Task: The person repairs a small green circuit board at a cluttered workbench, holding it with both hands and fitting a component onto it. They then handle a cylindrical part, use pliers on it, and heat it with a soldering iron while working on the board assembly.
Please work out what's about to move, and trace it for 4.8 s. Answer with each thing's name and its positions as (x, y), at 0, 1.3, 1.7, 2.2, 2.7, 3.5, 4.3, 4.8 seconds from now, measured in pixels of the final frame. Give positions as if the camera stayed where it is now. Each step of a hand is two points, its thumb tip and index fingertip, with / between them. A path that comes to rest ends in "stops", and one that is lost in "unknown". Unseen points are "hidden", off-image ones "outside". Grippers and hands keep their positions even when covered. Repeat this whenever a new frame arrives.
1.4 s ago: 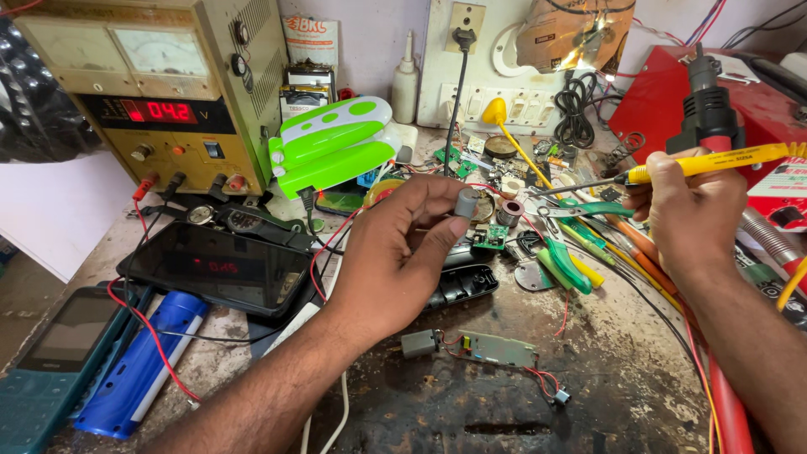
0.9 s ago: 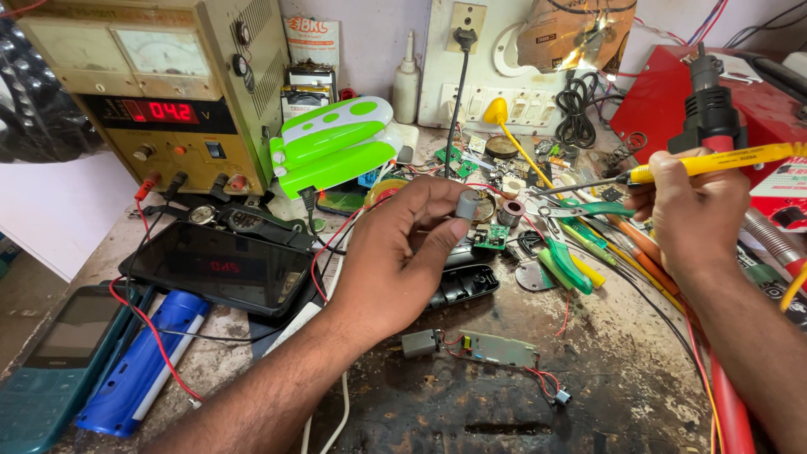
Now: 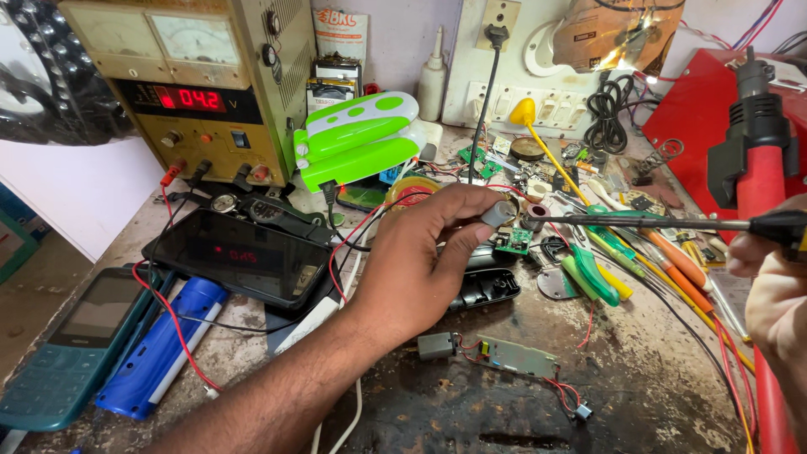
grey cylindrical battery cell: (497, 216) (496, 218) (497, 218) (497, 219) (497, 220) (494, 237) (491, 240) (471, 224)
yellow soldering iron: (775, 227) (772, 232) (777, 234) (771, 234) (772, 235) (754, 275) (739, 274) (763, 300)
left hand: (480, 231)/(491, 204) (479, 232)/(494, 203) (480, 232)/(495, 204) (481, 235)/(497, 204) (480, 233)/(495, 204) (500, 237)/(504, 211) (496, 241)/(500, 212) (478, 208)/(474, 199)
right hand: (805, 232)/(764, 247) (791, 221)/(750, 240) (768, 239)/(742, 253) outside/(761, 246) (805, 225)/(758, 242) (788, 266)/(742, 282) (792, 288)/(764, 270) (750, 277)/(726, 276)

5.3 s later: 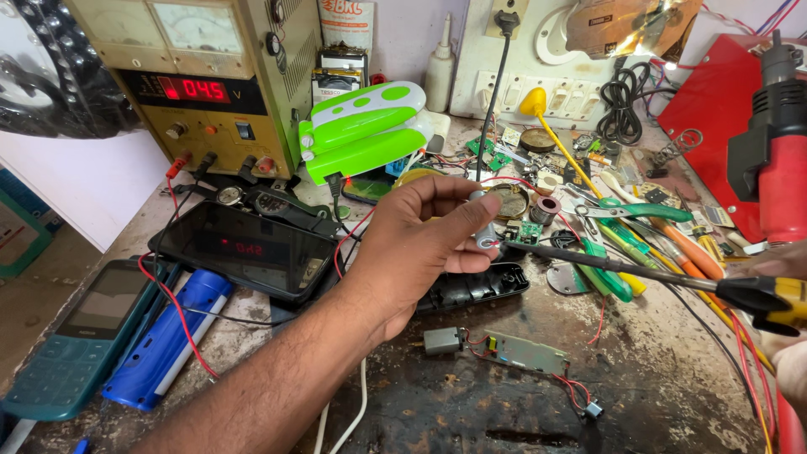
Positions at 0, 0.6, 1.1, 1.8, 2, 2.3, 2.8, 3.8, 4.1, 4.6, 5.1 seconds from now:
grey cylindrical battery cell: (483, 222) (480, 225) (475, 212) (527, 254) (532, 258) (528, 252) (532, 268) (538, 295) stops
yellow soldering iron: (775, 299) (764, 298) (770, 286) (678, 247) (662, 246) (644, 255) outside (750, 328) stops
left hand: (489, 204)/(486, 198) (486, 205)/(484, 202) (480, 202)/(475, 185) (523, 270)/(542, 235) (531, 273)/(544, 239) (530, 272)/(533, 238) (534, 313)/(535, 294) (511, 313)/(518, 312) stops
right hand: (706, 274)/(699, 299) (703, 282)/(698, 306) (713, 271)/(699, 278) (625, 257)/(632, 227) (566, 283)/(631, 250) (563, 275)/(606, 245) outside (789, 311)/(756, 323) (775, 311)/(745, 320) (787, 312)/(753, 319) (780, 307)/(744, 316)

